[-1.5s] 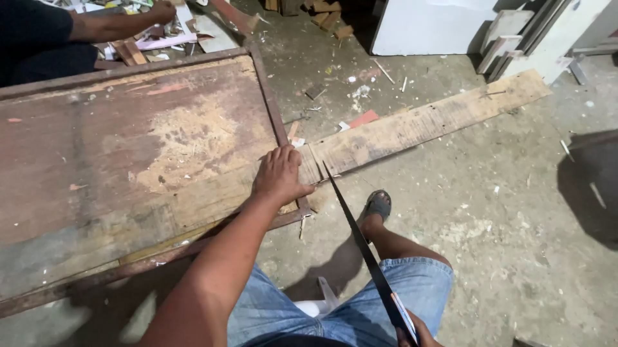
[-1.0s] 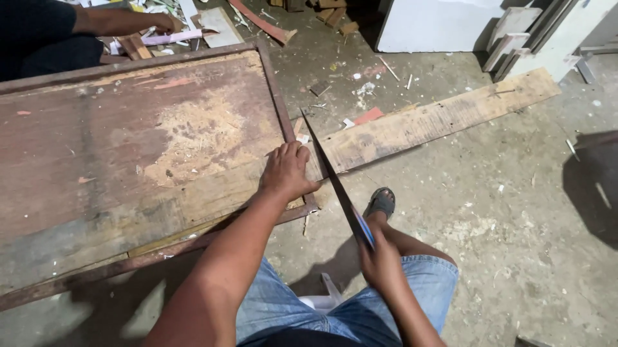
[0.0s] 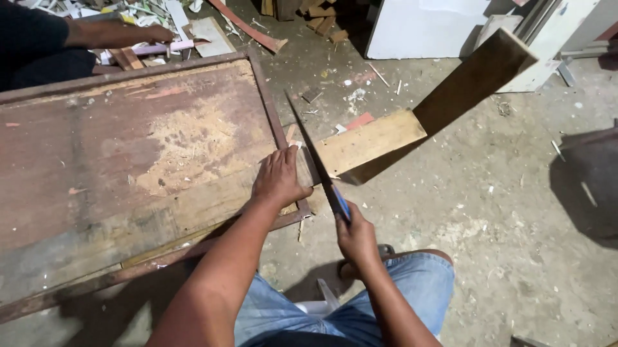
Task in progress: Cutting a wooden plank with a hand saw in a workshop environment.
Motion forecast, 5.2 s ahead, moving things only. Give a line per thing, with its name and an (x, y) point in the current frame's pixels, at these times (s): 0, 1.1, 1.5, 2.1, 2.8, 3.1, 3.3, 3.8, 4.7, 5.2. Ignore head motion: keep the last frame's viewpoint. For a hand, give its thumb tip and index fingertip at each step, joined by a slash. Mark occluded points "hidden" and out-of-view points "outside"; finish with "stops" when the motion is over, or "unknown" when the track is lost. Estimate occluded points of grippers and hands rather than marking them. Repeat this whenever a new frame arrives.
hand saw with blue handle: (322, 172) (433, 222) (433, 222) (423, 211) (407, 208) (349, 211) (347, 212) (347, 216) (323, 166) (319, 156)
long weathered grey plank: (150, 224) (167, 218) (167, 218) (166, 222) (173, 210) (172, 224) (173, 214) (167, 205) (164, 201) (156, 198)
left hand: (312, 190)/(294, 146) (344, 209)/(342, 215) (270, 241)/(272, 223) (287, 215)/(270, 172) (297, 181)/(296, 139) (298, 193)/(302, 173) (278, 178)/(304, 159) (291, 171)/(302, 162) (283, 173)/(284, 170) (280, 158)/(277, 155)
right hand: (339, 217)/(341, 200) (437, 261)/(438, 272) (442, 261)/(438, 272) (423, 260)/(427, 248) (397, 281)/(401, 272) (360, 281)/(372, 252) (362, 285)/(371, 255) (368, 281)/(372, 250) (337, 217)/(342, 195) (333, 207)/(336, 184)

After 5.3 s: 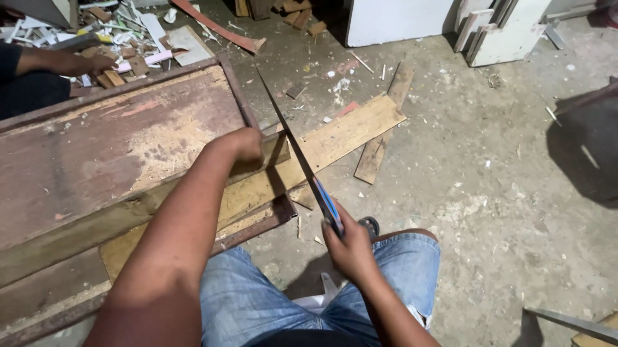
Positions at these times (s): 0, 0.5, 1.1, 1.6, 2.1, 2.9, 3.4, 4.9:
hand saw with blue handle: (304, 164) (309, 147) (390, 189) (325, 183) (394, 188) (488, 258) (387, 157) (346, 147)
long weathered grey plank: (135, 209) (136, 219) (135, 253) (78, 276) (82, 245) (122, 245) (99, 254) hidden
light yellow wooden plank: (266, 181) (266, 181) (266, 181) (268, 171) (348, 178) (393, 242) outside (170, 224)
left hand: (258, 156)/(260, 152) (262, 177)/(272, 164) (276, 211)/(259, 176) (190, 263)/(173, 216) (136, 259)/(128, 193) (249, 231)/(216, 185) (303, 258)/(300, 192) (207, 238)/(202, 180)
right hand: (323, 224)/(325, 195) (318, 191)/(324, 168) (377, 235)/(398, 222) (326, 151)/(316, 174) (417, 162)/(396, 160) (481, 264)/(510, 250) (434, 201)/(414, 183) (342, 153)/(347, 148)

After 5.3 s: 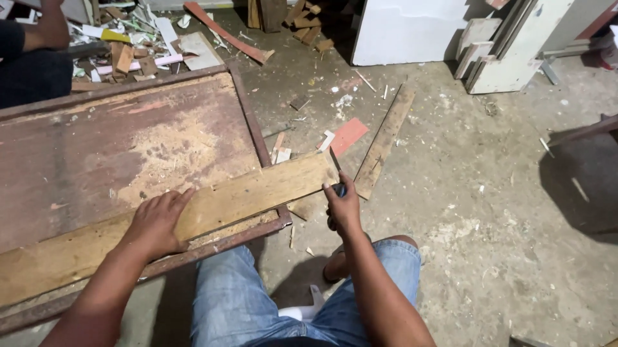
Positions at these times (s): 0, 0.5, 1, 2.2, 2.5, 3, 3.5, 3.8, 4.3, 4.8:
hand saw with blue handle: (337, 172) (332, 196) (333, 203) (335, 183) (333, 182) (329, 179) (329, 178) (327, 168) (325, 166) (347, 196)
light yellow wooden plank: (174, 220) (165, 234) (179, 230) (195, 221) (189, 222) (188, 221) (182, 223) (184, 222) (181, 218) (133, 229)
left hand: (185, 250)/(192, 192) (302, 217)/(297, 162) (305, 210)/(301, 156) (326, 199)/(324, 172) (330, 199)/(325, 173) (334, 186)/(325, 161) (333, 190)/(320, 174) (329, 192)/(319, 171) (330, 194)/(320, 168) (262, 231)/(246, 187)
right hand: (324, 185)/(339, 175) (319, 210)/(329, 179) (320, 221)/(326, 179) (328, 208)/(332, 185) (326, 206)/(330, 182) (328, 209)/(327, 172) (331, 212)/(329, 182) (330, 205)/(326, 173) (327, 202)/(323, 169) (357, 201)/(349, 201)

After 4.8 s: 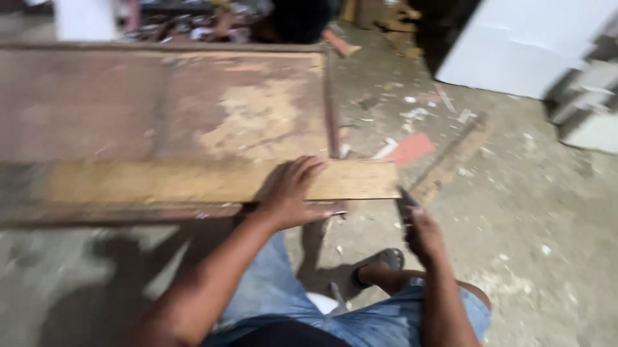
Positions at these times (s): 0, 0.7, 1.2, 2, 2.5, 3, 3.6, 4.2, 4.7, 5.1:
hand saw with blue handle: (408, 202) (393, 210) (365, 213) (463, 216) (466, 215) (464, 215) (356, 213) (386, 209) (493, 199) (482, 206)
long weathered grey plank: (19, 183) (19, 183) (19, 183) (19, 183) (19, 183) (19, 183) (19, 183) (171, 168) (237, 150) (240, 156)
light yellow wooden plank: (222, 181) (235, 195) (242, 191) (341, 181) (354, 179) (354, 180) (353, 184) (390, 176) (510, 155) (495, 166)
left hand: (329, 213)/(328, 167) (116, 208)/(105, 165) (131, 200)/(131, 181) (230, 183)/(223, 162) (239, 208)/(254, 158) (234, 205)/(252, 163) (236, 213)/(255, 159) (263, 207)/(283, 155) (382, 196)/(388, 140) (375, 196)/(384, 145)
right hand: (417, 210)/(408, 208) (404, 189)/(392, 190) (379, 188)/(374, 190) (486, 191)/(475, 201) (486, 192)/(479, 204) (486, 191)/(475, 203) (371, 190)/(367, 192) (405, 175)/(405, 179) (514, 165)/(507, 177) (499, 179)/(493, 193)

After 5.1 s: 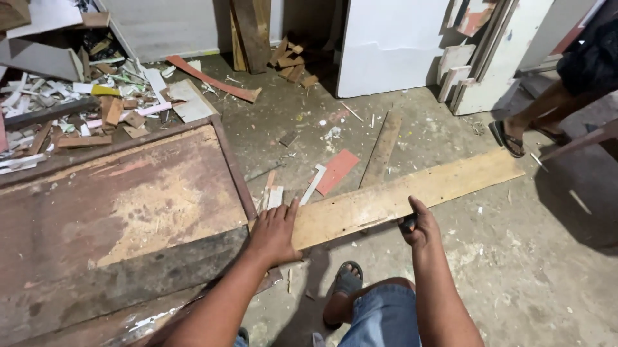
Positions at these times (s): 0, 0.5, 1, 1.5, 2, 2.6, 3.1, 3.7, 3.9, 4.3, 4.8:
hand saw with blue handle: (407, 224) (418, 217) (420, 208) (420, 203) (451, 234) (336, 301) (303, 284) (299, 311) (299, 311) (296, 302) (298, 301)
long weathered grey plank: (126, 281) (123, 283) (136, 280) (140, 278) (135, 282) (152, 286) (123, 297) (127, 291) stops
light yellow wooden plank: (391, 200) (396, 193) (398, 187) (398, 180) (394, 192) stops
left hand: (300, 256)/(296, 201) (315, 263)/(298, 204) (260, 268)/(249, 223) (270, 261)/(262, 219) (271, 259)/(266, 222) (271, 257)/(273, 230) stops
right hand: (411, 195)/(411, 209) (421, 190)/(425, 203) (421, 175)/(423, 187) (423, 171)/(420, 180) (443, 228)/(468, 230) outside/(346, 327) outside/(320, 315) outside/(315, 333) outside/(314, 330) outside/(315, 331) outside/(318, 337)

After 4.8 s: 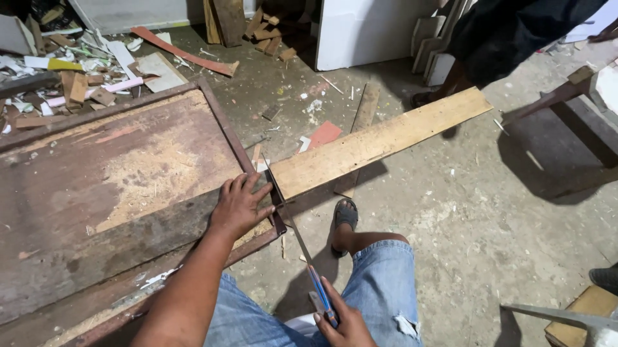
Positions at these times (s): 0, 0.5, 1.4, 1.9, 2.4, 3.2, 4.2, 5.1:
hand saw with blue handle: (301, 246) (304, 251) (295, 230) (296, 227) (297, 233) (291, 214) (307, 242) (278, 173)
long weathered grey plank: (135, 241) (132, 248) (130, 245) (120, 248) (123, 247) (125, 245) (115, 255) (117, 256)
right hand: (316, 312)/(323, 276) (316, 311)/(321, 273) (305, 282)/(308, 247) (309, 281)/(313, 248) (305, 279)/(309, 247) (307, 266)/(306, 236) (333, 304)/(330, 272) (297, 225)/(298, 197)

